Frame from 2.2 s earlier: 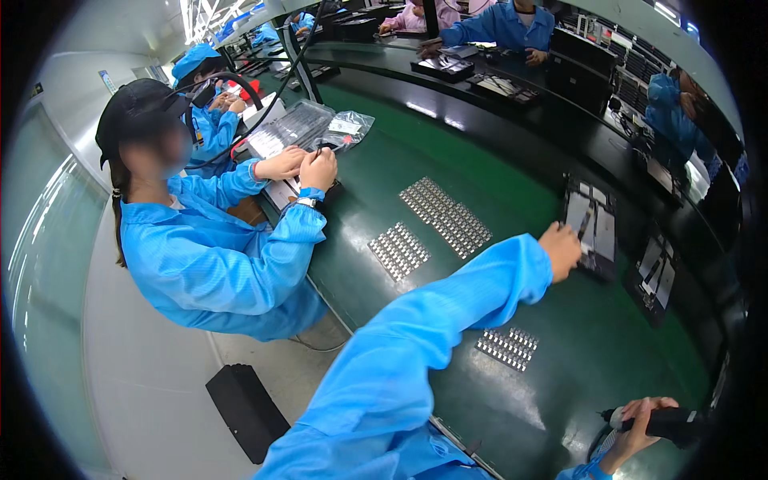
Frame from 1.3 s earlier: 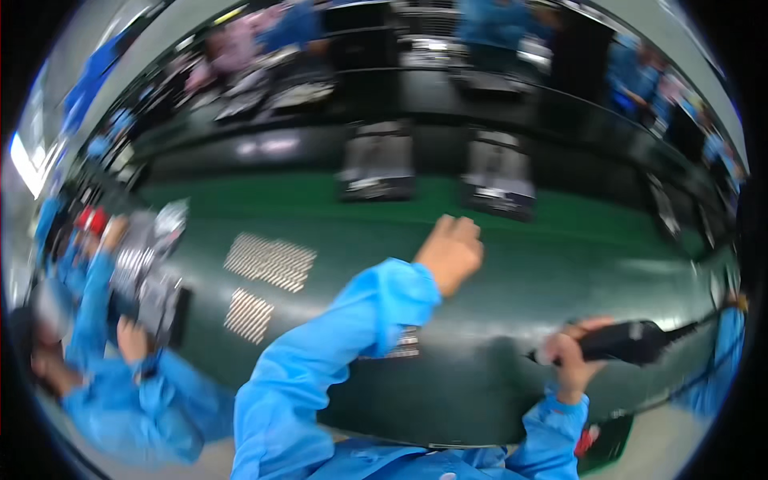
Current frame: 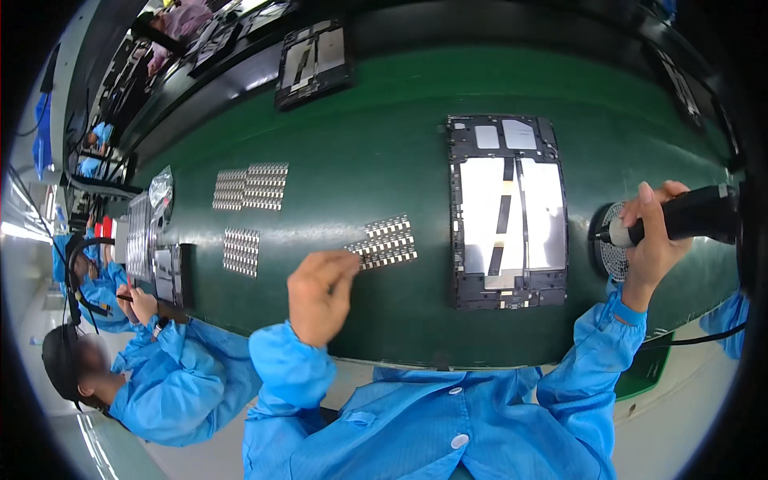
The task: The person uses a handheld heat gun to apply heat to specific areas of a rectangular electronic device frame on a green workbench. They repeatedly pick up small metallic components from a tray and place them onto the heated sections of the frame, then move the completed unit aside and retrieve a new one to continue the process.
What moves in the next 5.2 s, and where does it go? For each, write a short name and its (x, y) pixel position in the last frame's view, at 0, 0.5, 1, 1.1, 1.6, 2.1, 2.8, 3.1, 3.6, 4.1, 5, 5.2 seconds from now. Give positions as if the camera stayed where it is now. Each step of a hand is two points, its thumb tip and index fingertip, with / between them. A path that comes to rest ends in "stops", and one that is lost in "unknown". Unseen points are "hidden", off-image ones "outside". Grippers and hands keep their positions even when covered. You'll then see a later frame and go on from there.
black corded electric screwdriver: (678, 217) (671, 210) (683, 223) (686, 226) (690, 233) (690, 229) (695, 234) (694, 231) (619, 174) (610, 176) (613, 220) (679, 205)
black and silver tablet frame: (506, 210) (506, 210) (506, 210) (506, 210) (506, 210) (506, 210) (506, 210) (508, 211) (532, 252) (534, 253) (540, 255) (528, 243)
left hand: (366, 272)/(363, 257) (398, 235)/(389, 218) (395, 241)/(397, 231) (394, 245)/(392, 239) (440, 205)/(439, 197) (451, 186)/(452, 177) (452, 189)/(453, 172) (459, 184)/(451, 113) (504, 230)/(497, 160) (499, 219)/(494, 154) (495, 202)/(493, 151) (491, 223)/(486, 158)

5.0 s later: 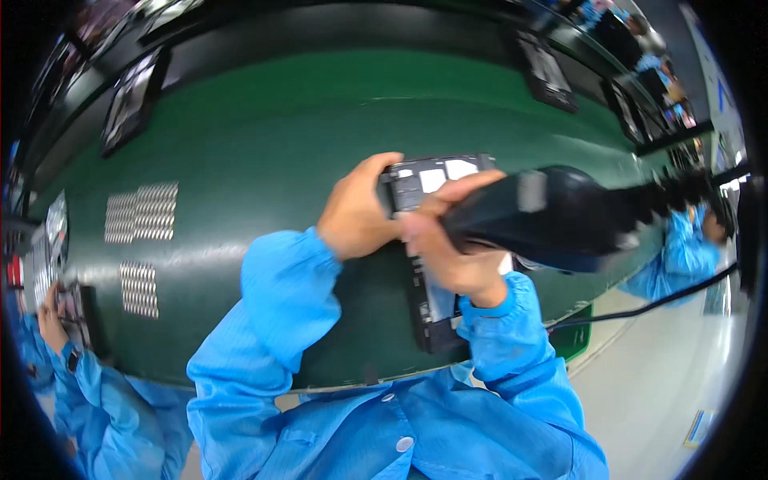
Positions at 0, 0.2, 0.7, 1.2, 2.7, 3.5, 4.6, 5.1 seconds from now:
black corded electric screwdriver: (534, 218) (600, 199) (611, 193) (603, 188) (521, 160) (512, 174) (508, 169) (493, 170)
black and silver tablet frame: (449, 254) (435, 244) (448, 245) (446, 245) (442, 250) (441, 251) (301, 58) (268, 30)
left hand: (397, 207)/(393, 155) (394, 229)/(385, 162) (387, 236)/(381, 158) (383, 237)/(381, 157) (395, 213)/(393, 157) (394, 213)/(389, 157) (292, 126)/(291, 99) (232, 15)/outside
right hand: (407, 217)/(439, 189) (479, 199)/(524, 153) (561, 176)/(578, 171) (550, 171)/(565, 169) (412, 176)/(445, 141) (400, 190)/(430, 157) (450, 160)/(477, 148) (449, 163)/(475, 157)

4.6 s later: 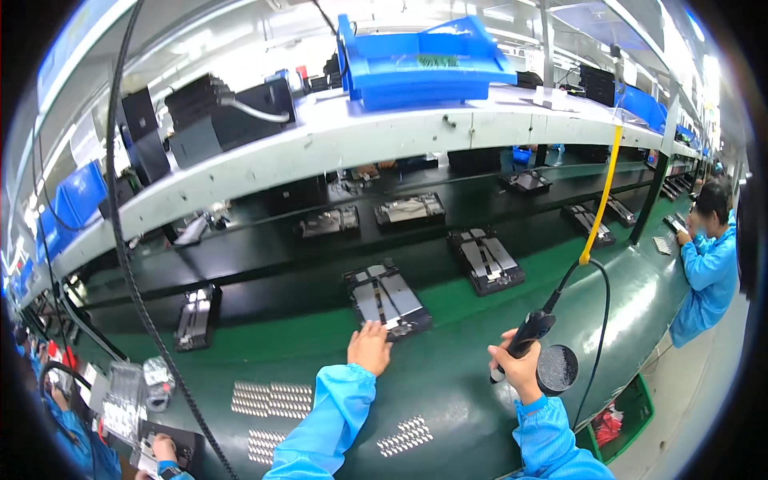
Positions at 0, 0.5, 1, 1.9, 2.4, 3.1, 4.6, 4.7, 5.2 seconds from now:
black corded electric screwdriver: (523, 342) (521, 344) (530, 347) (518, 359) (522, 344) (540, 320) stops
black and silver tablet frame: (386, 300) (370, 293) stops
left hand: (391, 348)/(387, 330) (370, 298)/(364, 281) (436, 50)/(428, 34) (409, 59)/(403, 53) (444, 85)/(438, 78) (528, 89)/(492, 76) (514, 58)/(478, 50) (493, 43)/(467, 37) (442, 68)/(429, 61)
right hand: (491, 350)/(504, 338) (491, 352)/(505, 342) (492, 367)/(501, 358) (478, 387)/(486, 376) (490, 372)/(495, 366) (509, 352)/(512, 349) stops

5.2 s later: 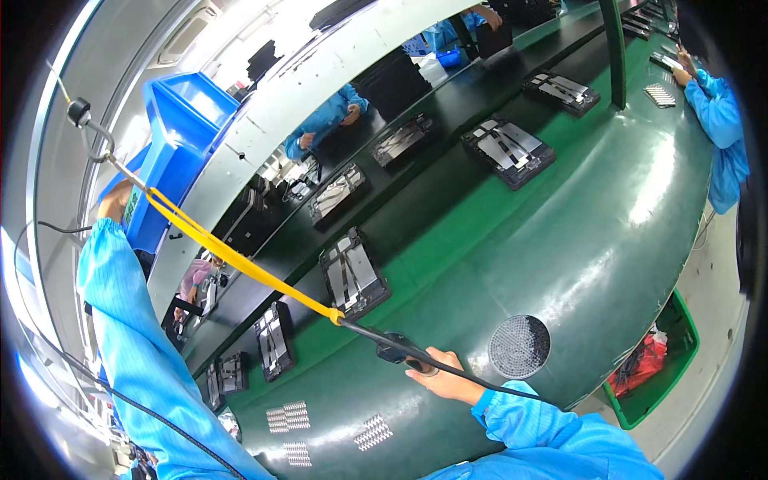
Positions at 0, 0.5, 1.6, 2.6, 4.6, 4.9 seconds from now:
black corded electric screwdriver: (402, 353) (411, 346) (433, 325) (307, 402) stops
red bubble wrap pouch: hidden hidden (148, 420) (300, 428) (303, 413) (311, 413)
left hand: (151, 182)/(154, 169) (143, 151)/(149, 136) (171, 399)/(143, 394) (327, 457)/(324, 456) (300, 427)/(293, 408) (309, 426)/(300, 406)
right hand: (406, 376)/(414, 364) (410, 369)/(423, 363) (421, 354)/(432, 335) (320, 422)/(309, 395) (324, 359)/(324, 369) (321, 373)/(323, 374)

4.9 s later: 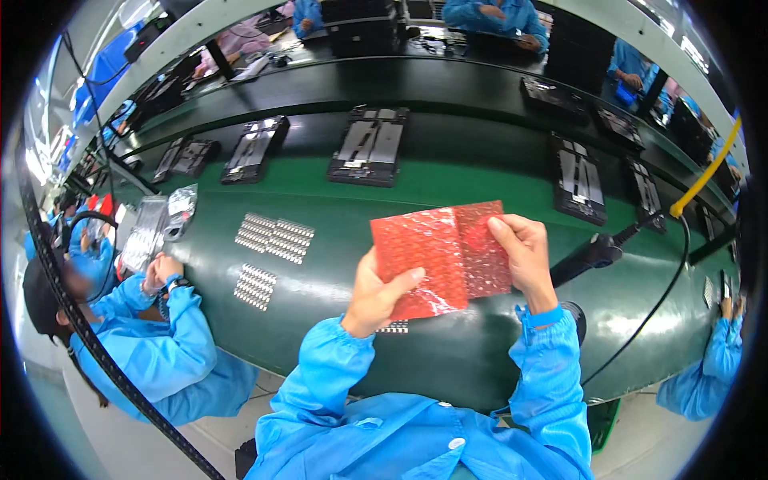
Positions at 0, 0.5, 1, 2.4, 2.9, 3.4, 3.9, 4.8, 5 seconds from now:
black corded electric screwdriver: (584, 260) (584, 260) (584, 260) (584, 260) (584, 260) (584, 260) (584, 260) (669, 362) (688, 389)
black and silver tablet frame: (370, 145) (370, 145) (370, 145) (370, 145) (330, 138) (347, 146) (464, 231) (475, 306) (475, 306)
red bubble wrap pouch: (438, 259) (416, 238) (419, 235) (658, 11) (666, 30) hidden hidden hidden hidden
left hand: (421, 273)/(417, 239) (387, 257)/(386, 230) (392, 255)/(389, 229) (334, 194)/(322, 184) (311, 165)/(291, 160) (330, 154)/(330, 156) (424, 249)/(416, 235) (379, 320)/(375, 299) (369, 315)/(367, 296)
right hand: (491, 223)/(481, 224) (513, 221)/(477, 235) (485, 242)/(468, 238) unknown

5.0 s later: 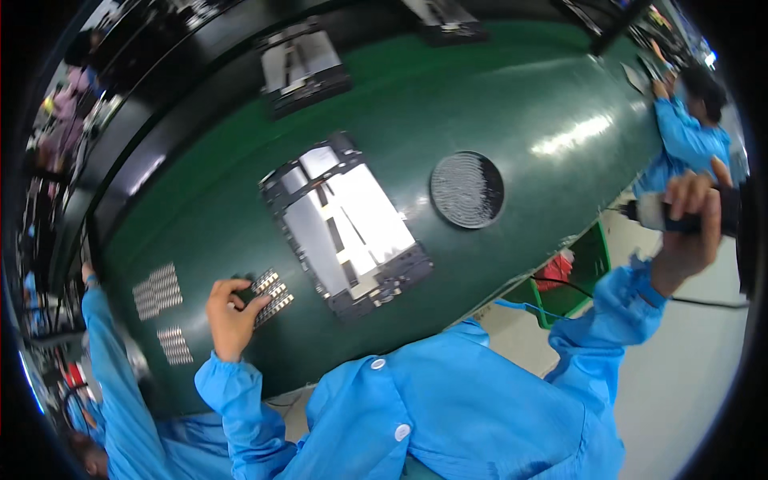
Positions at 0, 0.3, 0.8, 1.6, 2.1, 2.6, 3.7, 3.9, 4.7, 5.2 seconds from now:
black corded electric screwdriver: (690, 212) (587, 159) (528, 131) (509, 139) (526, 155) (385, 150) (295, 157) (298, 158) (297, 170) (299, 168)
left hand: (262, 300)/(247, 285) (257, 291)/(248, 285) (284, 255)/(276, 258) (330, 241)/(325, 232) (271, 254)/(266, 247) (296, 229)/(295, 226) (302, 223)/(298, 225) (302, 223)/(299, 224) (301, 246)/(295, 236) (295, 246)/(286, 237)
right hand: (714, 199)/(708, 151) (524, 154)/(548, 139) (457, 137)/(474, 122) (433, 149)/(453, 134) (455, 152)/(478, 130) (284, 204)/(292, 164) (236, 211)/(236, 186) (240, 213)/(239, 186) (236, 224)/(238, 192) (237, 218)/(238, 188)

